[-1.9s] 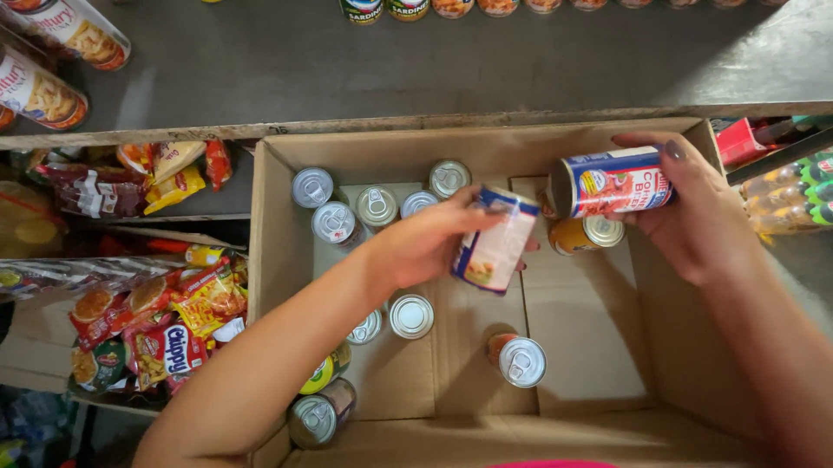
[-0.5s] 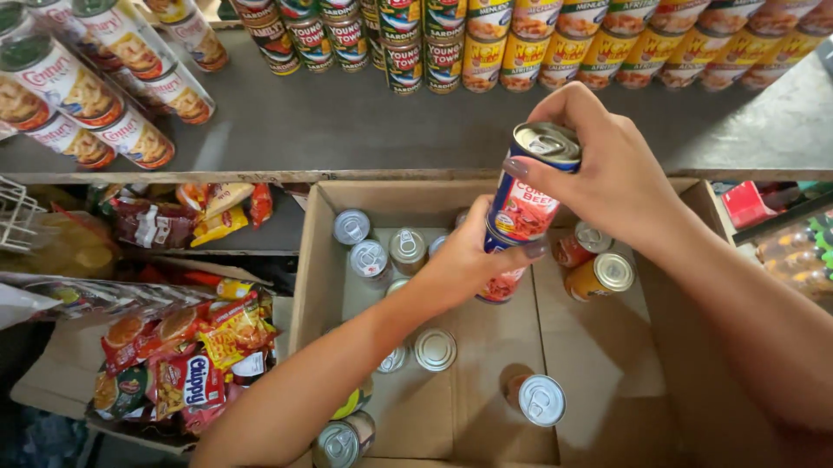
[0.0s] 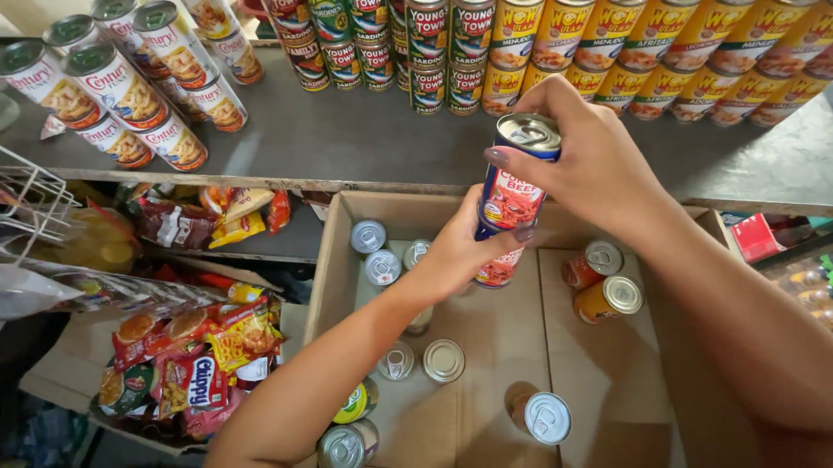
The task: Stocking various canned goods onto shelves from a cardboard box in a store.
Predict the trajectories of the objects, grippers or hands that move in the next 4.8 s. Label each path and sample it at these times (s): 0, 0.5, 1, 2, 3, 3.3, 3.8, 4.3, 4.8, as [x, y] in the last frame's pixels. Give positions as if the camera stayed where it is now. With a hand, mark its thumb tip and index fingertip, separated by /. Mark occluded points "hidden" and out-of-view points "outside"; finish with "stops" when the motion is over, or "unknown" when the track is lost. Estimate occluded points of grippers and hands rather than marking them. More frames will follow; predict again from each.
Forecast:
blue Purefoods corned beef can: [498, 256] [481, 191] [449, 155] [439, 156] [413, 148] [381, 126] [380, 100] [380, 90] [377, 85]
blue Purefoods corned beef can: [518, 175] [487, 106] [457, 97] [442, 90] [410, 85] [371, 60] [375, 33] [373, 30] [371, 26]
left hand: [524, 233]/[513, 199] [491, 167]/[480, 130] [464, 141]/[441, 103] [441, 133]/[426, 107] [416, 128]/[389, 104] [379, 105]/[354, 83] [385, 76]/[360, 56] [387, 72]/[352, 53] [382, 77]/[355, 62]
right hand: [496, 156]/[526, 112] [582, 90]/[556, 78] [465, 171]/[467, 124] [452, 142]/[454, 109] [423, 149]/[430, 128] [389, 126]/[400, 112] [383, 110]/[395, 111] [386, 113]/[398, 114] [387, 113]/[401, 117]

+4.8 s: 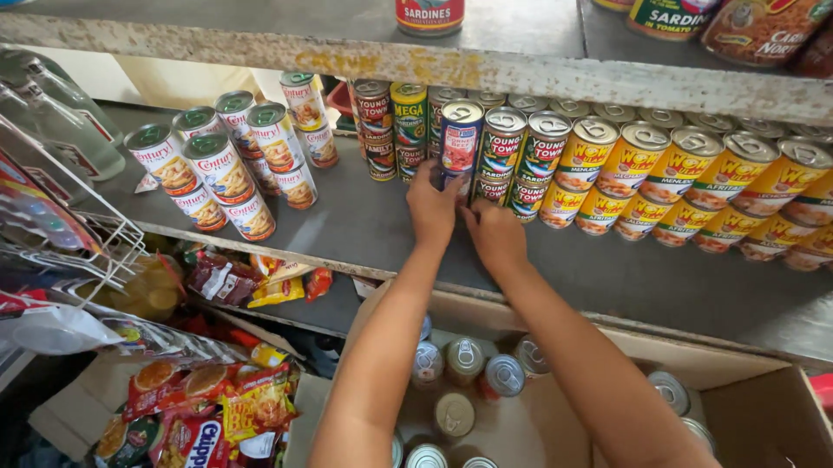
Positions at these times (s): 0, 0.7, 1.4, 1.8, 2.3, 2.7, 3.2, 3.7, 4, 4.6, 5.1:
blue Purefoods corned beef can: [454, 416] [454, 416] [454, 416] [457, 410] [461, 401] [543, 430] [585, 374] [584, 382] [586, 415] [598, 411] [592, 390]
blue Purefoods corned beef can: [388, 451] [388, 451] [388, 451] [388, 451] [388, 451] [388, 451] [390, 449] [393, 446] [490, 384] [589, 316] [601, 306]
red and yellow Lucky 7 can: outside outside outside outside [539, 449] [539, 443] [538, 434] stops
left hand: [461, 179]/[439, 164] [493, 249]/[487, 231] [445, 377]/[472, 341] [483, 433]/[456, 401] [446, 415]/[449, 386] [500, 449]/[548, 394] outside/[388, 418] [383, 423]/[397, 403] [440, 385]/[511, 354] [579, 346]/[584, 262] [611, 366]/[596, 283]
right hand: [461, 211]/[473, 216] [565, 250]/[574, 249] [558, 426]/[559, 405] outside/[496, 433] outside/[546, 423] outside/[531, 405] [594, 401]/[578, 383] [605, 413]/[560, 367] [591, 434]/[564, 390] [611, 422]/[565, 370] [599, 396]/[574, 340]

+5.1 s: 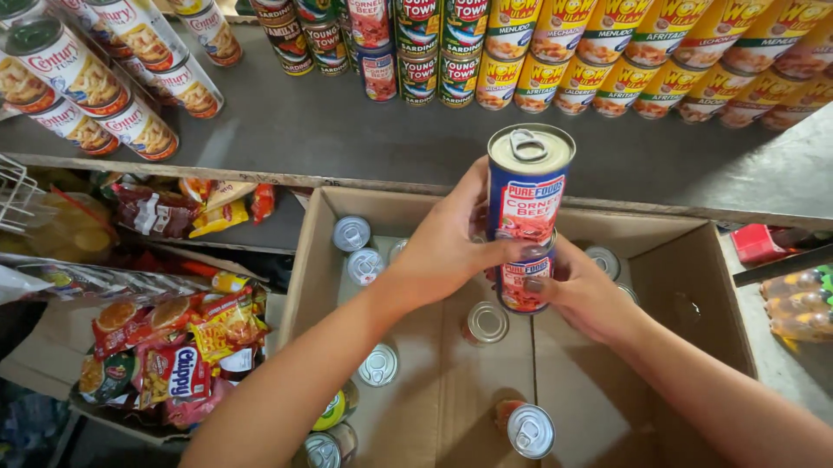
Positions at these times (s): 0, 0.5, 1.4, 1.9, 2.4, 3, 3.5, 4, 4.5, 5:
blue Purefoods corned beef can: [525, 277] [525, 268] [530, 260] [536, 251] [387, 148] [342, 135] [338, 129] [337, 130] [336, 126] [331, 115]
blue Purefoods corned beef can: [527, 189] [527, 180] [558, 177] [565, 168] [377, 65] [329, 62] [323, 56] [323, 55] [319, 51] [313, 45]
left hand: [531, 250]/[522, 164] [534, 248]/[522, 175] [542, 248]/[528, 179] [544, 238]/[528, 180] [386, 133]/[360, 84] [342, 119]/[317, 84] [343, 105]/[314, 82] [339, 113]/[321, 83] [343, 103]/[315, 76] [337, 96]/[312, 71]
right hand: [528, 281]/[509, 231] [532, 269]/[513, 224] [535, 266]/[528, 217] [527, 253]/[529, 202] [387, 155]/[384, 105] [351, 143]/[357, 100] [347, 137]/[366, 97] [350, 137]/[362, 95] [349, 134]/[371, 93] [342, 147]/[358, 130]

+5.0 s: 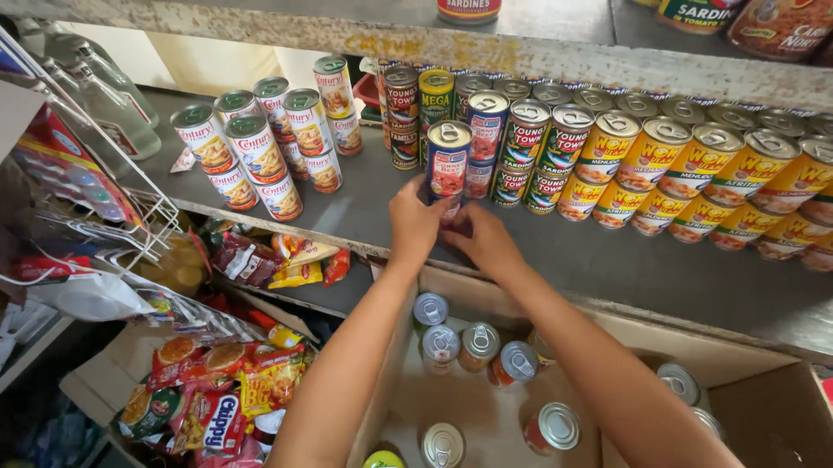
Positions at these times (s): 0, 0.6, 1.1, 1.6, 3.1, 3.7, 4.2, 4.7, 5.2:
blue Purefoods corned beef can: [448, 212] [443, 178] [446, 176] [459, 173] hidden hidden hidden hidden hidden
blue Purefoods corned beef can: [448, 160] [442, 127] [446, 126] [464, 137] hidden hidden hidden hidden hidden
red and yellow Lucky 7 can: [552, 428] [552, 428] [552, 428] [552, 428] [593, 428] [598, 413] [601, 409] [630, 396] [633, 386]
yellow 555 sardines can: [478, 346] [478, 346] [478, 346] [478, 346] [486, 363] [526, 409] [525, 399] stops
pale can with red-marked lid: [440, 348] [440, 348] [440, 348] [440, 348] [440, 348] [440, 348] [440, 348] [459, 362] [482, 379]
left hand: [452, 197]/[435, 176] [449, 163]/[436, 144] [452, 161]/[435, 140] [518, 197]/[505, 164] [486, 352]/[482, 327] [518, 426]/[513, 386] [446, 349]/[461, 296] [453, 339]/[458, 323] [540, 378]/[499, 346]
right hand: [443, 236]/[459, 224] [440, 213]/[448, 191] [444, 213]/[452, 194] [628, 279]/[629, 252] [599, 417]/[607, 389] [592, 430]/[610, 389] [622, 397]/[621, 375] [642, 387]/[656, 370] [650, 373]/[667, 356]

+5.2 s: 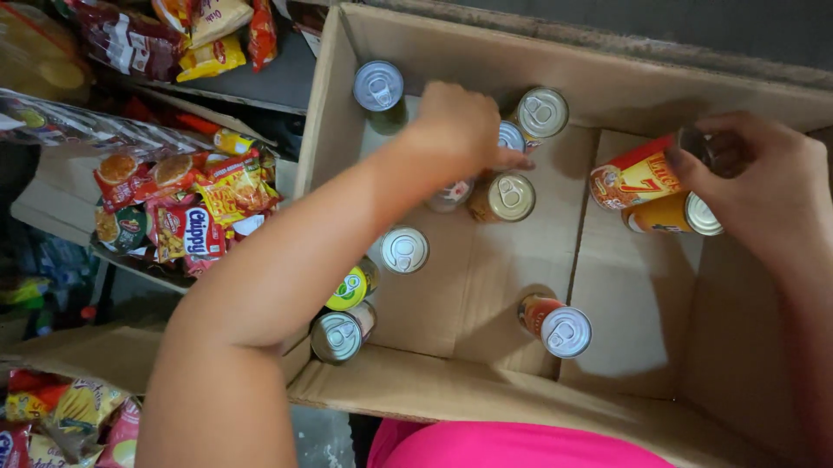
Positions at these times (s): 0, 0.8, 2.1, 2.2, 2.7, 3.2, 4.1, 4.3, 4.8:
red and yellow Lucky 7 can: [644, 172] [658, 161] [659, 171] [650, 158] [582, 78] [596, 85] [520, 289] [510, 275] [510, 275]
red can with bluish pull-tab lid: [509, 139] [520, 140] [443, 128] stops
red-orange Uni-Pak squid can: [556, 325] [556, 325] [556, 325] [556, 325] [550, 309] [593, 237] [558, 249] stops
left hand: [526, 178]/[474, 143] [522, 163]/[490, 139] [648, 176]/[644, 98] [650, 196]/[651, 121] [596, 88]/[584, 35] [601, 115]/[599, 40] [512, 282]/[573, 274] [531, 194]/[577, 142] [375, 253]/[375, 213]
right hand: [676, 154]/[706, 127] [712, 136]/[719, 128] [734, 139]/[716, 109] [715, 147]/[701, 108] [586, 379]/[515, 322] [596, 268]/[582, 205] [710, 166]/[772, 163] [684, 159]/[720, 139] [526, 253]/[527, 183]

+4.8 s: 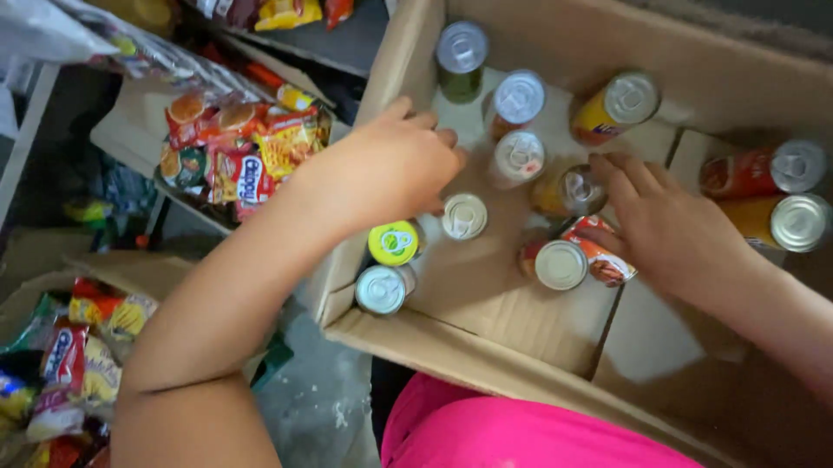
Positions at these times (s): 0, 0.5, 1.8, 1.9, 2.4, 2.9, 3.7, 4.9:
yellow 555 sardines can: [570, 191] [577, 183] outside outside outside outside outside outside
yellow 555 sardines can: [463, 216] [470, 214] [706, 176] [700, 180] [720, 159] outside outside outside
left hand: [432, 212]/[438, 171] [451, 247]/[472, 186] [761, 197]/[759, 128] [772, 195]/[766, 130] [777, 128]/[812, 60] outside outside outside
right hand: [584, 233]/[597, 162] [583, 197]/[597, 141] outside outside outside outside/[815, 29] outside outside

